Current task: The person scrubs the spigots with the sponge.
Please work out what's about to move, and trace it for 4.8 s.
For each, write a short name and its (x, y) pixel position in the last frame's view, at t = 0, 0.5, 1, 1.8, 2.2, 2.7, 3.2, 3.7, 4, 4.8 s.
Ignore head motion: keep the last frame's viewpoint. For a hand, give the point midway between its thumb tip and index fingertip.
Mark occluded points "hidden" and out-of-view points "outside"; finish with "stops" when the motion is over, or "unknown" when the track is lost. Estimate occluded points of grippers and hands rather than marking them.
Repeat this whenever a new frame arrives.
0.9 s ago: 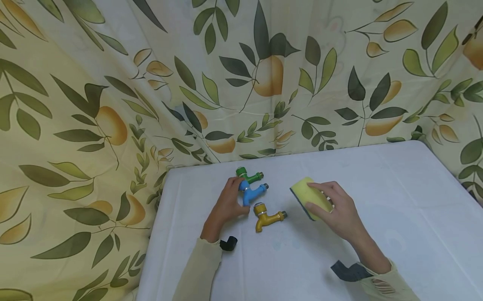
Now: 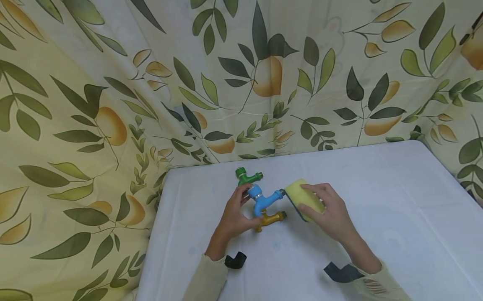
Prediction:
yellow sponge with green scouring side: (303, 200) (295, 200) (287, 205) (289, 197) (286, 203) (290, 201) (292, 203) (289, 208) (290, 209) (302, 200)
blue spigot: (264, 201) (269, 205) (268, 205) (275, 211) (275, 219) (276, 214) (275, 214) (270, 208) stops
left hand: (266, 200) (275, 204) (279, 205) (284, 209) (285, 210) (285, 210) (286, 209) (283, 207) (283, 209) (277, 205)
right hand: (308, 195) (300, 198) (295, 203) (293, 201) (293, 201) (297, 198) (298, 200) (294, 209) (295, 213) (306, 203)

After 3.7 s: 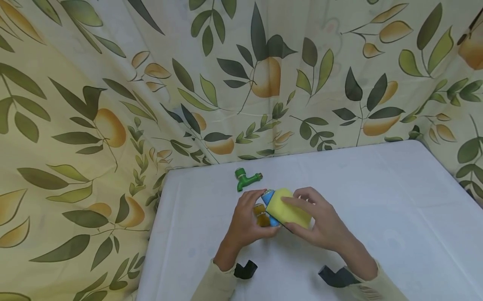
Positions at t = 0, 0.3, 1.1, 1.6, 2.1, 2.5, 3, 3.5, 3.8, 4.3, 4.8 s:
yellow sponge with green scouring side: (288, 208) (290, 210) (301, 200) (301, 199) (287, 204) (290, 201) (290, 196) (290, 199) (289, 209) (290, 219) (289, 208)
right hand: (294, 210) (294, 214) (305, 203) (305, 201) (294, 204) (294, 204) (295, 203) (294, 206) (293, 214) (294, 220) (296, 208)

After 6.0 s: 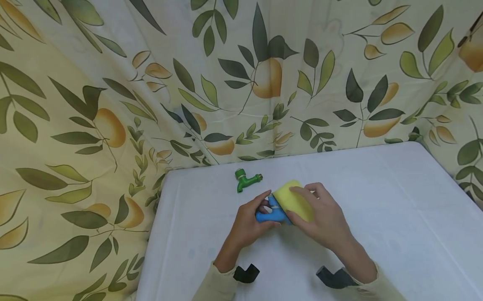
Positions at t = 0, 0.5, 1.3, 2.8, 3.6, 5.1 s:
yellow sponge with green scouring side: (294, 201) (294, 200) (294, 203) (285, 211) (289, 210) (289, 208)
blue spigot: (274, 213) (276, 212) (274, 212) (267, 206) (265, 202) (267, 208)
left hand: (284, 207) (280, 205) (274, 204) (273, 200) (265, 197) (270, 198)
right hand: (296, 204) (299, 200) (297, 201) (288, 211) (295, 206) (294, 206)

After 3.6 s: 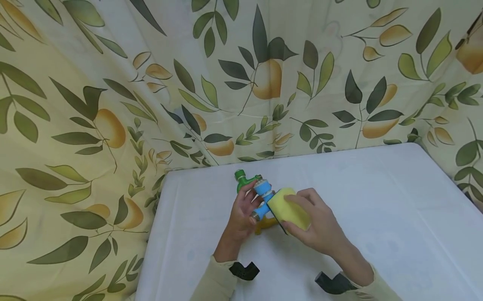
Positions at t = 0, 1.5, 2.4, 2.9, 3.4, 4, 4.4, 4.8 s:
yellow sponge with green scouring side: (289, 210) (288, 208) (294, 207) (295, 207) (286, 204) (282, 203) (277, 205) (278, 205)
blue spigot: (265, 202) (267, 208) (268, 207) (263, 196) (262, 194) (261, 193) stops
left hand: (265, 197) (270, 198) (267, 197) (262, 187) stops
right hand: (295, 207) (294, 206) (298, 206) (300, 204) (292, 204) (287, 205) (283, 206) (283, 207)

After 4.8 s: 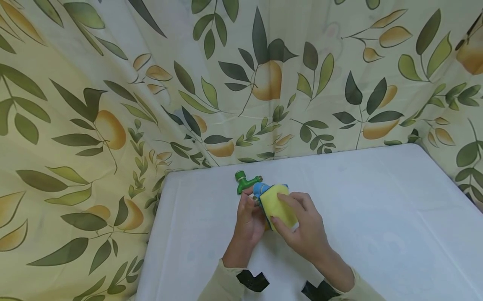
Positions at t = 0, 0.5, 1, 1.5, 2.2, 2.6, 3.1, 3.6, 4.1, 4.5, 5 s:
yellow sponge with green scouring side: (278, 207) (293, 197) (300, 195) (296, 201) (294, 198) (294, 206) (297, 202) (297, 201) (292, 204) stops
blue spigot: (259, 192) (263, 193) (264, 195) (269, 201) (276, 210) (274, 215) (275, 215) (275, 216) (271, 209) (268, 207) (267, 206)
left hand: (264, 189) (260, 189) (257, 191) (267, 190) (280, 205) (288, 210) (291, 214) (294, 218) (284, 208) (281, 205) (281, 205)
right hand: (283, 208) (298, 197) (303, 195) (303, 200) (298, 202) stops

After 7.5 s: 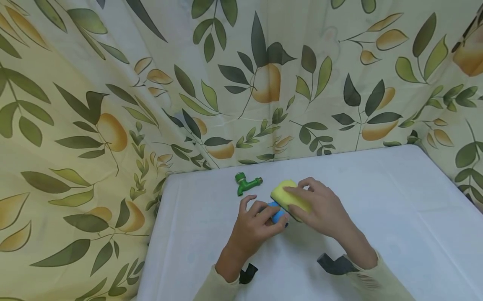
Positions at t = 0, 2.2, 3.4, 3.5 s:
yellow sponge with green scouring side: (291, 199) (293, 205) (306, 201) (306, 201)
blue spigot: (276, 214) (265, 206) (257, 199) (258, 200)
left hand: (291, 219) (269, 196) (260, 190) (260, 191)
right hand: (296, 198) (302, 202) (312, 200) (311, 200)

